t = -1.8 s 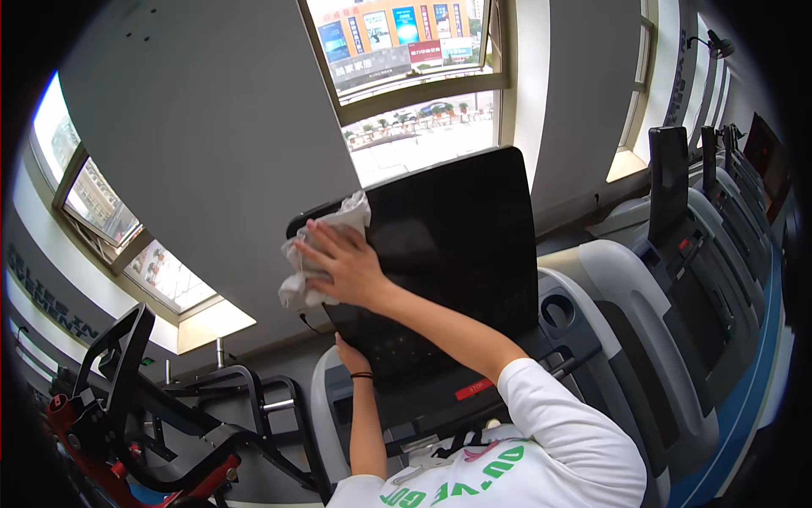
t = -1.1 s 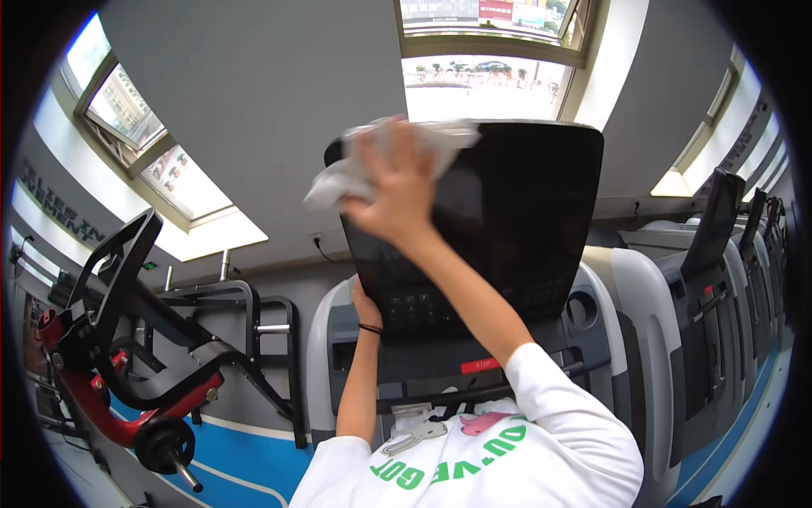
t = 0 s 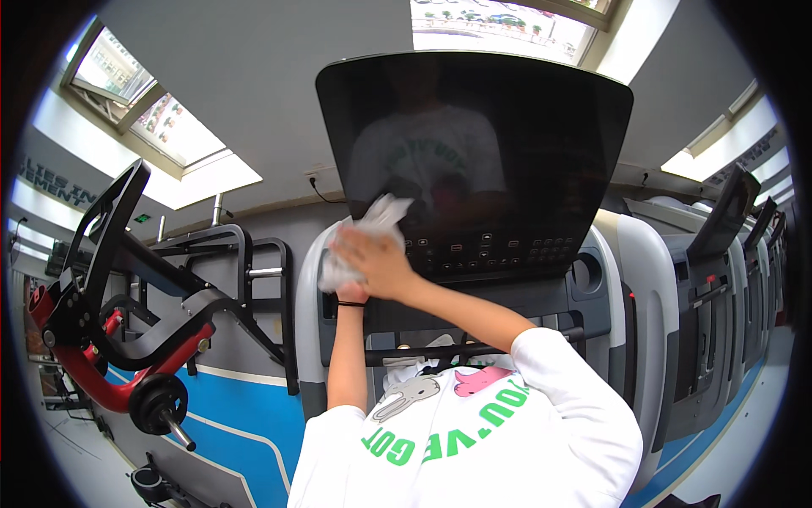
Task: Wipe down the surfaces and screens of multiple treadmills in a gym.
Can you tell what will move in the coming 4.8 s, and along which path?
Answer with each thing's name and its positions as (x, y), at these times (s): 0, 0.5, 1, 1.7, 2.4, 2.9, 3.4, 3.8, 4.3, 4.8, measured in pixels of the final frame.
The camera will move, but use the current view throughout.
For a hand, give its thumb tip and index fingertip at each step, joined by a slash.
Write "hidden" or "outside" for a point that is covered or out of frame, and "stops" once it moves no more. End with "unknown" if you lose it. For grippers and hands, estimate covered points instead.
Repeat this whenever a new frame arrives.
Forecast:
white cleaning cloth: (363, 241) (552, 246) (384, 215) (587, 156) (554, 251) (416, 183) (625, 258) (595, 270) (589, 225) (570, 283)
left hand: (331, 255)/(356, 237) (325, 256)/(351, 239) (327, 257)/(352, 240) (327, 258)/(345, 245) (331, 250)/(351, 237) (338, 255)/(353, 245) (340, 249)/(354, 237) (334, 256)/(349, 246) (329, 262)/(346, 256) (344, 252)/(352, 245)
right hand: (361, 272)/(341, 240) (537, 260)/(546, 230) (359, 245)/(359, 200) (577, 146)/(608, 138) (536, 261)/(565, 232) (404, 221)/(392, 173) (637, 256)/(630, 247) (592, 277)/(603, 259) (571, 226)/(578, 218) (551, 291)/(563, 279)

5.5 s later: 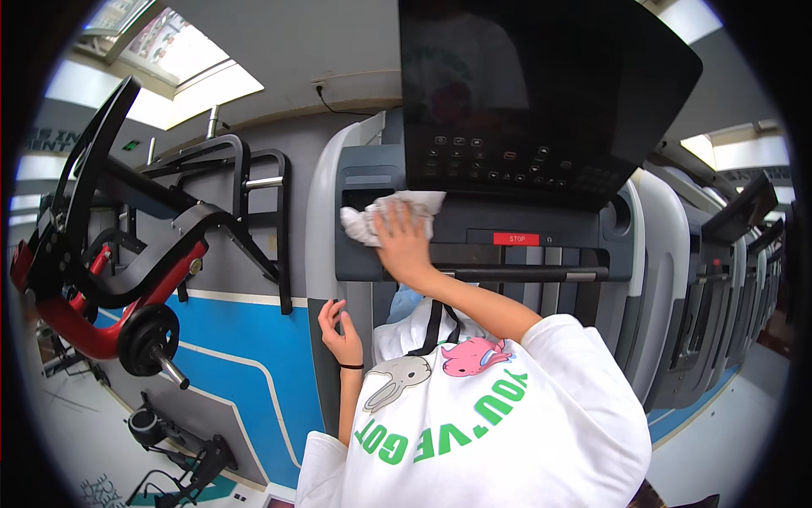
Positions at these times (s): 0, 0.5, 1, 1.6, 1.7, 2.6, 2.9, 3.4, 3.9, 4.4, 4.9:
white cleaning cloth: (391, 217) (458, 263) (651, 308) (601, 165) (604, 164) (581, 435) (578, 420) (617, 297) (611, 315) (562, 451) (565, 459)
left hand: (343, 313)/(331, 300) (375, 270)/(371, 257) (449, 258)/(437, 264) (441, 264)/(430, 270) (442, 262)/(431, 269) (447, 222)/(429, 216) (451, 285)/(443, 268) (427, 441)/(424, 440) (362, 431)/(328, 438) (336, 419)/(307, 420) (325, 408)/(294, 404)
right hand: (381, 248)/(378, 213) (463, 288)/(458, 269) (636, 309)/(648, 304) (592, 160)/(595, 153) (597, 167)/(600, 158) (564, 445)/(595, 439) (565, 428)/(593, 421) (611, 298)/(632, 288) (608, 319)/(630, 303) (556, 448)/(574, 443) (568, 458)/(575, 455)

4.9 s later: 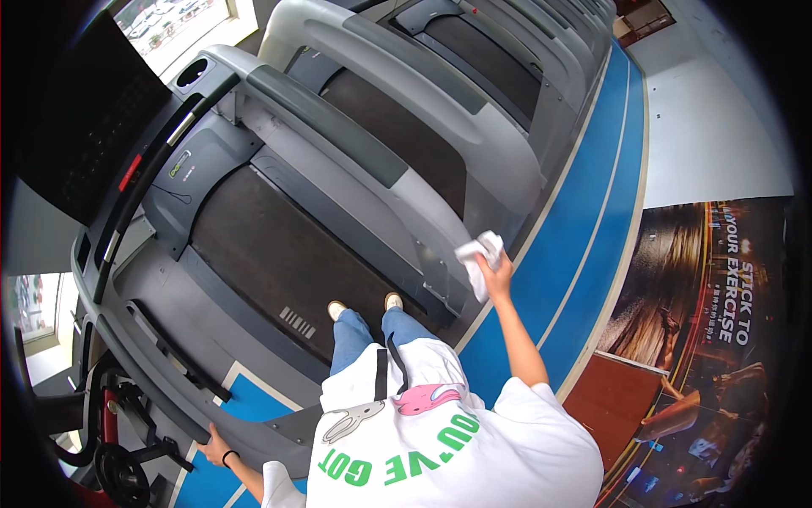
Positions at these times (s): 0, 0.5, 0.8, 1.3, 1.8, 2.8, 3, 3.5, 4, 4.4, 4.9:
white cleaning cloth: (480, 260) (408, 212) (421, 219) (421, 221) (454, 259) (453, 314) (480, 346) (463, 318) (486, 361) (420, 377) (329, 422)
left hand: (211, 424)/(197, 440) (211, 436)/(197, 450) (207, 432)/(196, 446) (203, 444)/(192, 458) (199, 429)/(183, 444) (418, 399)/(402, 410) (419, 398)/(410, 404) (426, 436)/(431, 434) (431, 443)/(422, 440) (420, 473)/(421, 472) (390, 483)/(392, 481)
right hand: (477, 255)/(487, 245) (406, 230)/(426, 189) (422, 228)/(440, 179) (418, 225)/(434, 183) (452, 270)/(466, 231) (454, 322)/(456, 314) (479, 348)/(478, 339) (465, 319)/(460, 313) (465, 363)/(464, 357) (426, 377)/(415, 372) (332, 430)/(318, 410)

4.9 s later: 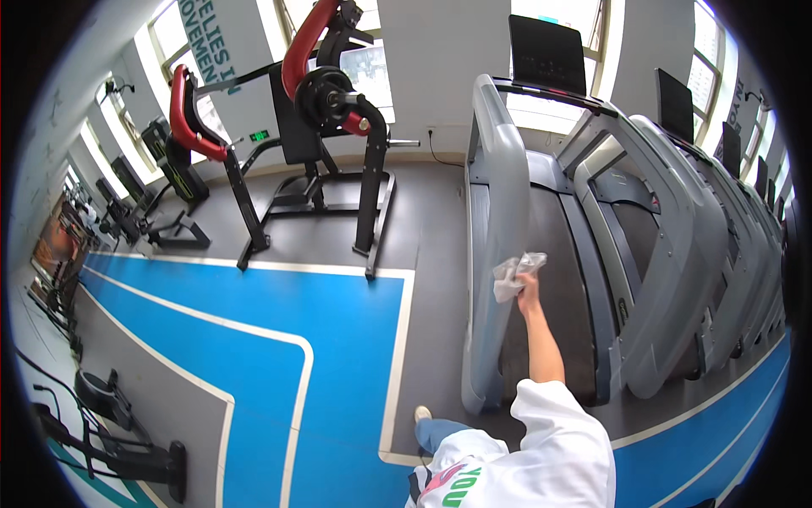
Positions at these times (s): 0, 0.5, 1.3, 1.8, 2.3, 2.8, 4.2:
white cleaning cloth: (516, 274) (507, 277) (482, 354) (508, 360) (505, 163) (489, 115) (481, 86)
left hand: (363, 480)/(365, 482) (327, 424)/(325, 426) (374, 359)/(372, 363) (316, 388)/(315, 390) (387, 250)/(389, 251) (426, 146)/(429, 148) (437, 37)/(438, 37)
right hand: (517, 273)/(522, 257) (501, 275)/(525, 263) (470, 360)/(491, 351) (504, 366)/(517, 362) (506, 168)/(514, 141) (486, 113)/(494, 93) (475, 90)/(489, 82)

